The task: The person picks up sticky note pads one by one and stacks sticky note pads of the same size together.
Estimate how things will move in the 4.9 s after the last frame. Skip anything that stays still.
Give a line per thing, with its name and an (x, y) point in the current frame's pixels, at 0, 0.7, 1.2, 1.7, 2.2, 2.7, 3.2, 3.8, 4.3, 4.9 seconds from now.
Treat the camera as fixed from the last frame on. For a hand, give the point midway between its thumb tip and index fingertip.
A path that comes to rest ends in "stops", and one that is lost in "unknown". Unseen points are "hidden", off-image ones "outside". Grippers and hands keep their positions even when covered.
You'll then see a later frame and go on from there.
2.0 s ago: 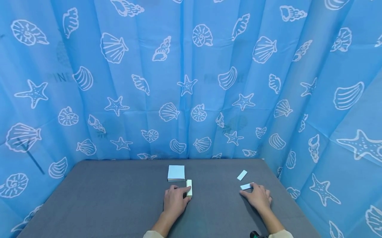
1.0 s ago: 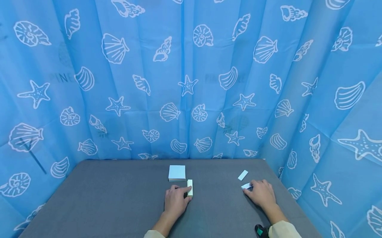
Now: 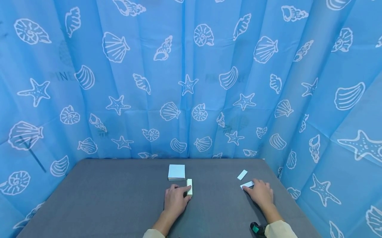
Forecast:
narrow light blue sticky note pad: (247, 185) (244, 181) (242, 182) (229, 180) (210, 181) (197, 184) (191, 185) stops
right hand: (252, 185) (251, 181) (247, 179) (234, 176) (216, 178) (203, 180) (198, 184) (196, 186) (203, 186) (218, 178)

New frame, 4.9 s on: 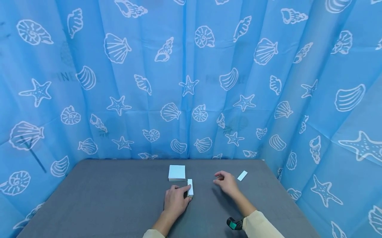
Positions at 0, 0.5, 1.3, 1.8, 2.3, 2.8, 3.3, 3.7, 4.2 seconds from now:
right hand: (218, 179) (231, 178) (243, 180) (244, 182) stops

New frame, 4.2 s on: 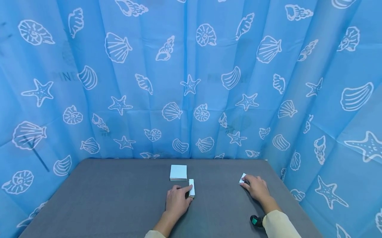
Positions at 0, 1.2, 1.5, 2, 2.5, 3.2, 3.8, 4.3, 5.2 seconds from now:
narrow pale mint sticky note pad: (242, 178) (243, 179) (242, 177) (239, 176) (230, 178) (214, 184) (200, 187) (195, 187) (193, 187)
right hand: (245, 183) (248, 178) (248, 178) (243, 176) (236, 175) (219, 181) (205, 184) (199, 185) (199, 188)

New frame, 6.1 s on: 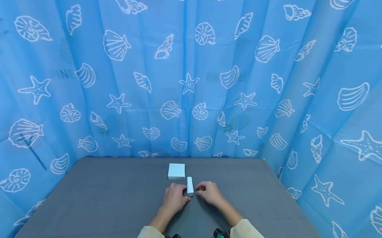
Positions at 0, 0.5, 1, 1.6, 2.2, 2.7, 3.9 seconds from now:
right hand: (200, 191) (197, 196) stops

